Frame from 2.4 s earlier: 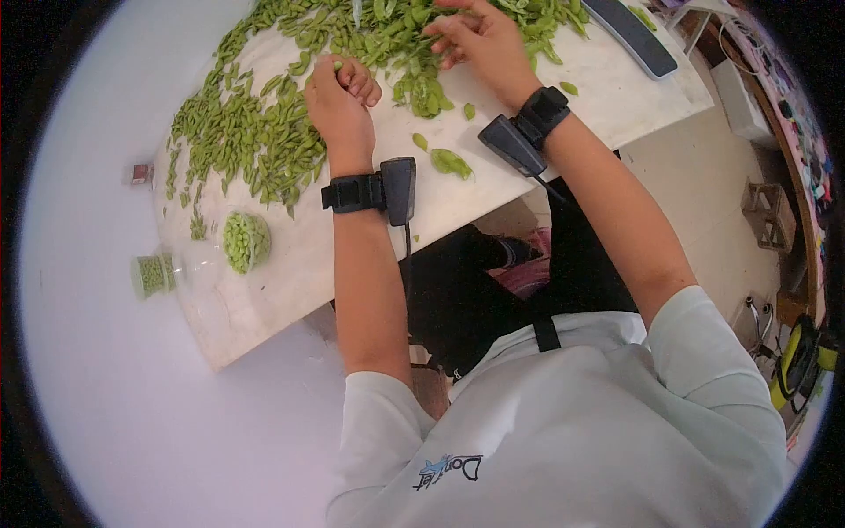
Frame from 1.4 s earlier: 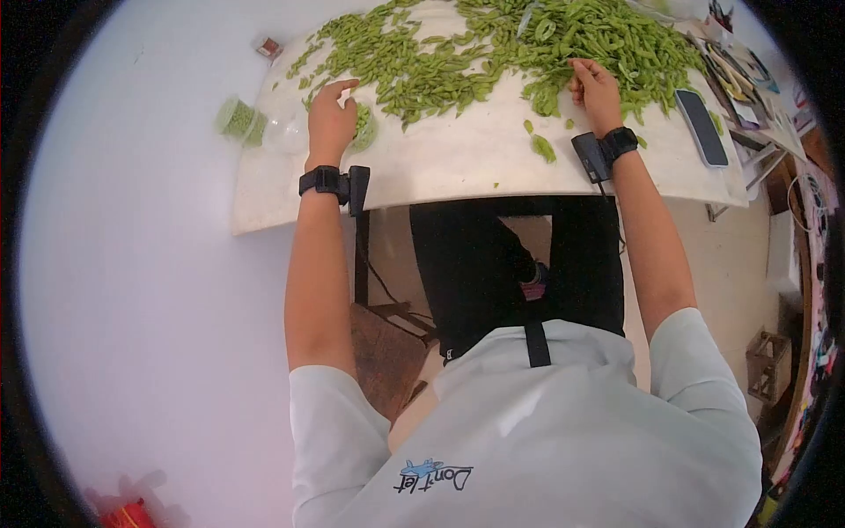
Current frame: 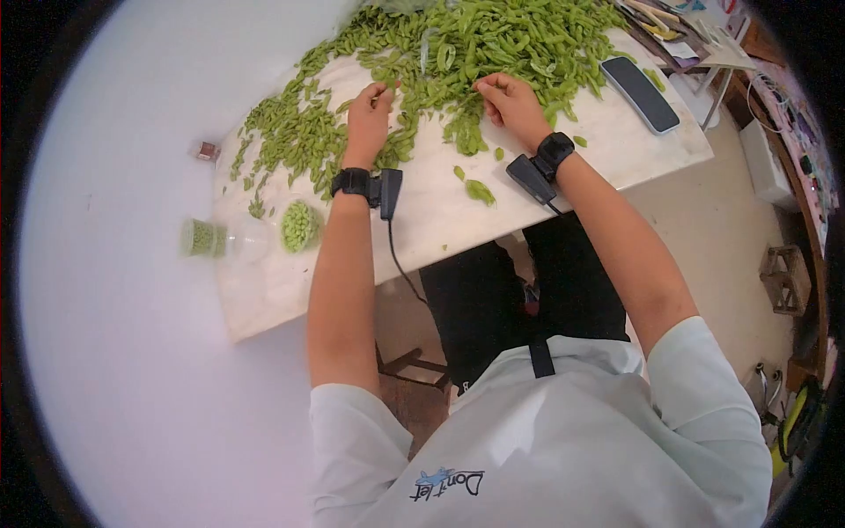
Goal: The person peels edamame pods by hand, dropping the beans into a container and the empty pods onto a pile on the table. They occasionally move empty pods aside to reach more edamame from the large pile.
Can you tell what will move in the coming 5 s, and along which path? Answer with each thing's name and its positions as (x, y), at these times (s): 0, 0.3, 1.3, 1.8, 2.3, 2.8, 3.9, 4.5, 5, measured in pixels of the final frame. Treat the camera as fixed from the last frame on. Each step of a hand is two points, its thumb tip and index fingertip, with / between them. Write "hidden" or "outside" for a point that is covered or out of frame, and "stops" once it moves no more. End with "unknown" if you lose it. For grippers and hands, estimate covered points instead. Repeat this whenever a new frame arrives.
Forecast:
green edamame pod: (392, 87) (415, 84) (453, 94) (454, 93) (453, 97) hidden (455, 100) (450, 104) (454, 97)
left hand: (388, 93)/(389, 88) (413, 89)/(420, 82) (444, 96)/(452, 93) (445, 94)/(452, 90) (447, 89)/(457, 87) (450, 88)/(458, 88) (448, 97)/(455, 97) stops
right hand: (480, 86)/(476, 90) (472, 88)/(465, 100) (460, 91)/(459, 113) (462, 86)/(460, 107) (463, 88)/(462, 110) (464, 89)/(465, 109) (455, 100)/(459, 115) (452, 109)/(458, 122) (460, 93)/(461, 115)

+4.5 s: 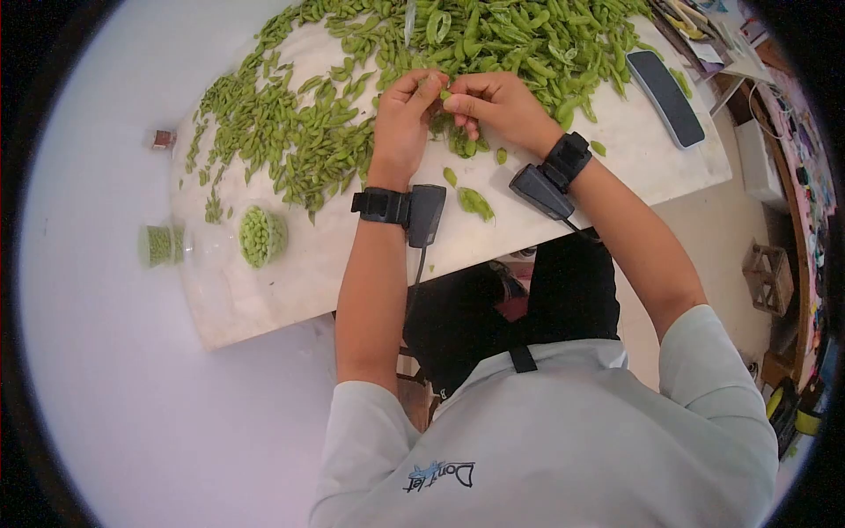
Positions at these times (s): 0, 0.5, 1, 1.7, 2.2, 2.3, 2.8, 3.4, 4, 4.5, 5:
green edamame pod: (445, 92) (452, 83) (459, 80) (449, 92) (446, 96) (448, 95) (447, 93) hidden hidden (452, 105) (451, 101)
left hand: (430, 79)/(442, 76) (437, 78)/(450, 80) (446, 84)/(450, 87) (448, 96)/(452, 82) (446, 97)/(448, 94) (445, 97)/(447, 97) (443, 94)/(443, 89) (450, 98)/(448, 102) (447, 94)/(445, 101) (439, 87)/(452, 81) (449, 97)/(454, 90)
right hand: (448, 100)/(454, 117) (462, 81)/(460, 110) (474, 65)/(465, 92) (457, 94)/(464, 109) (455, 96)/(461, 114) (455, 97)/(463, 114) (454, 98)/(460, 116) (457, 100)/(472, 122) (455, 96)/(471, 118) (460, 92)/(472, 109) (456, 102)/(474, 119)

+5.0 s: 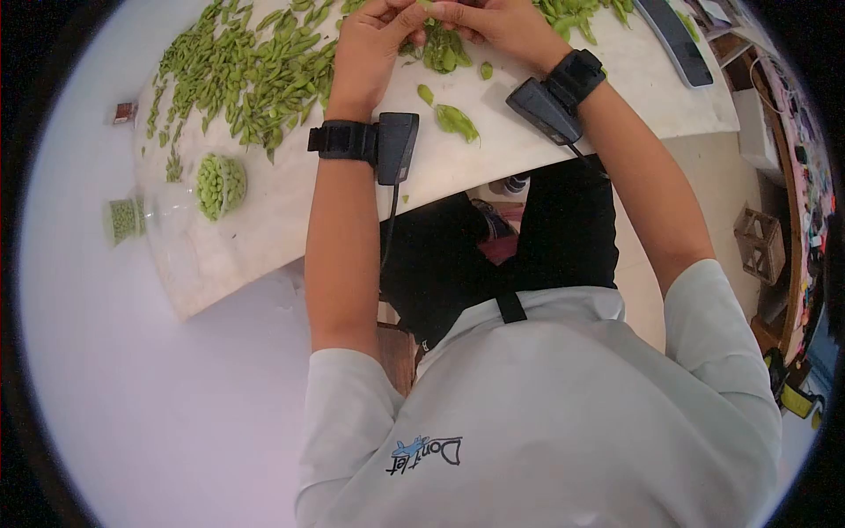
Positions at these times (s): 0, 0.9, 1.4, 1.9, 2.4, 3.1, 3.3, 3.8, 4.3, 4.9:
left hand: (423, 2)/outside (419, 15)/(423, 10) (418, 11)/(420, 7) (417, 13)/(428, 9) (416, 8)/(423, 4) (195, 156)/(182, 160) (195, 174)/(184, 183) (268, 118)/(268, 104) (263, 111)/(264, 110) (199, 166)/(195, 168)
right hand: (432, 3)/(453, 23) (439, 3)/(455, 24) (438, 9)/(434, 13) (436, 17)/(432, 24) (437, 9)/(435, 15) outside outside outside outside outside

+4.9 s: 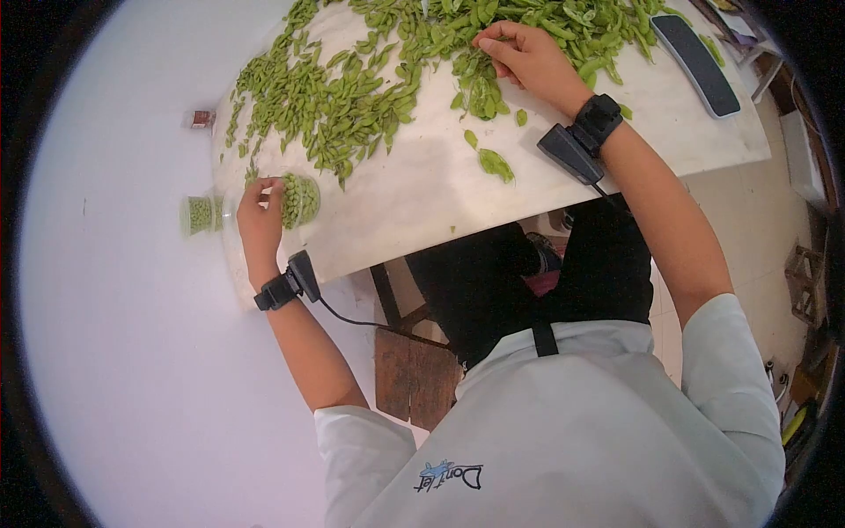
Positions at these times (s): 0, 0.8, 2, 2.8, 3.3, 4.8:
green edamame pod: hidden (332, 128) (463, 51) (477, 49) (458, 48) (467, 49)
left hand: (280, 183)/(275, 184) (339, 132)/(338, 117) (457, 55)/(454, 49) (473, 57)/(471, 55) (449, 46)/(455, 41) (463, 56)/(460, 43)
right hand: (483, 46)/(479, 49) (484, 41)/(476, 44) (470, 49)/(477, 68) (491, 13)/(502, 45) (463, 51)/(465, 67) (471, 49)/(480, 75)

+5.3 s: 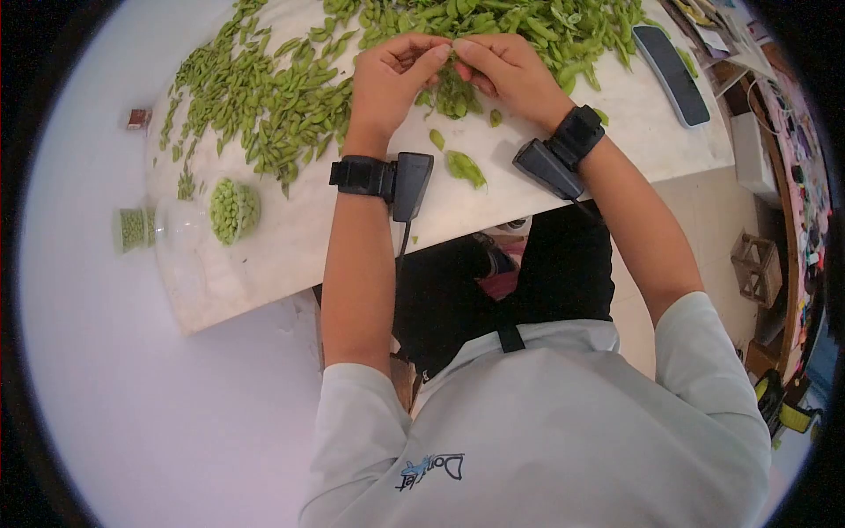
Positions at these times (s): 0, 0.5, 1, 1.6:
left hand: (442, 52)/(445, 46) (440, 60)/(444, 56) (415, 36)/(423, 33) (427, 42)/(432, 30)
right hand: (457, 49)/(467, 81) (451, 58)/(464, 84) (455, 48)/(460, 76) (461, 43)/(454, 71)

